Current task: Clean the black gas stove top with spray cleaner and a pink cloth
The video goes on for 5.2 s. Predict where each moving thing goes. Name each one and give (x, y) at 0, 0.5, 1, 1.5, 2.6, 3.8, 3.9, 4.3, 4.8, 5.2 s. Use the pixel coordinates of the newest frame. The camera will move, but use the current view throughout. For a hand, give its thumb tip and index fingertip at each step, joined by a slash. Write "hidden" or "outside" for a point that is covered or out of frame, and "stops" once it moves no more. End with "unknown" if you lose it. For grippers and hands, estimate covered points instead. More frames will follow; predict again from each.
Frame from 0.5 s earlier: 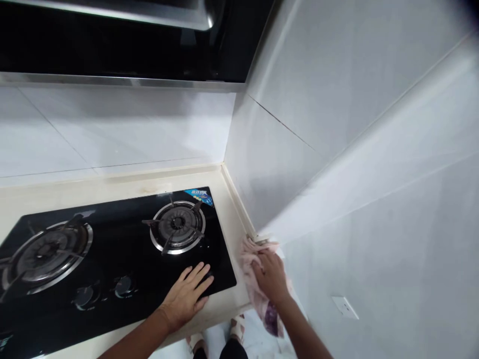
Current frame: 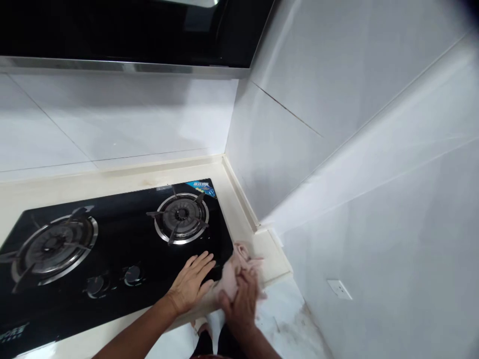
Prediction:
pink cloth: (240, 274) (275, 257) (225, 240) (214, 197) (254, 275) (161, 326) (177, 314) (149, 284) (113, 229) (111, 249)
left hand: (210, 281)/(216, 263) (208, 278)/(212, 264) (179, 302)/(185, 288) (153, 321)/(161, 301) (152, 326)/(153, 306) outside outside outside/(2, 344) outside outside/(6, 348)
right hand: (225, 293)/(235, 276) (270, 267)/(271, 261) (216, 236)/(215, 221) (209, 202)/(206, 193) (242, 269)/(249, 254) (175, 311)/(184, 298) (192, 293)/(200, 282) (153, 261)/(159, 251) (113, 229)/(117, 221) (106, 253)/(112, 241)

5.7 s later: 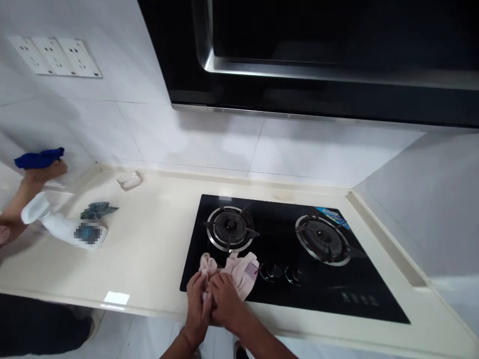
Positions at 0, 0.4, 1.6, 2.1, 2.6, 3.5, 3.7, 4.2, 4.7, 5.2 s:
pink cloth: (231, 276) (250, 283) (167, 255) stops
white spray bottle: (70, 228) (70, 228) (78, 229) (186, 268) (244, 260) (301, 249) (304, 243) (313, 232) (311, 224) (319, 220)
left hand: (206, 293)/(204, 277) (175, 310)/(182, 293) (99, 236)/(92, 238) unknown
right hand: (212, 298)/(208, 288) (233, 307)/(235, 294) unknown

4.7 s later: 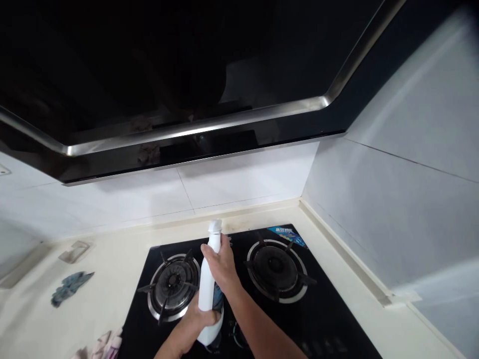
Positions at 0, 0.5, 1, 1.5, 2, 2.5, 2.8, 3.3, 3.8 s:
left hand: (217, 319)/(216, 300) (224, 311)/(222, 297) (218, 312)/(218, 298) (218, 312)/(216, 299) (219, 313)/(219, 300) (220, 309)/(211, 280) (223, 312)/(219, 282) (225, 312)/(221, 281) (219, 322)/(212, 293)
right hand: (206, 245)/(212, 238) (210, 242)/(217, 239) (205, 240)/(214, 233) (206, 240)/(211, 242) (206, 240)/(214, 236) (205, 249)/(214, 242) (210, 245)/(219, 241) (211, 244)/(214, 244) (197, 252)/(203, 252)

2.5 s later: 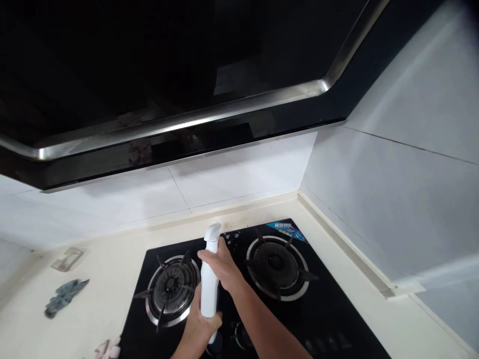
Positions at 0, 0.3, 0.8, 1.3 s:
white spray bottle: (210, 282) (213, 282) (215, 282) (205, 294)
left hand: (219, 314)/(210, 283) (223, 317)/(218, 285) (225, 316)/(220, 284) (219, 328)/(211, 297)
right hand: (201, 254)/(210, 245) (206, 249)/(215, 243) (206, 248)/(211, 247) (192, 257)/(199, 256)

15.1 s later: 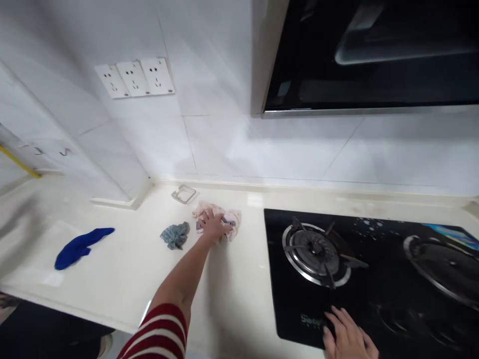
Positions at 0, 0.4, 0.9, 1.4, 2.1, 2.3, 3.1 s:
pink cloth: (218, 219) (214, 278) (282, 296) (363, 324) outside outside outside
left hand: (230, 228)/(223, 216) (222, 302)/(220, 282) (290, 309)/(279, 288) outside/(365, 327) (277, 322)/(273, 308) (321, 348)/(320, 330) (328, 332)/(321, 313)
right hand: (326, 329)/(325, 311) (327, 326)/(325, 313) outside/(398, 357) (377, 353)/(362, 319) outside outside outside

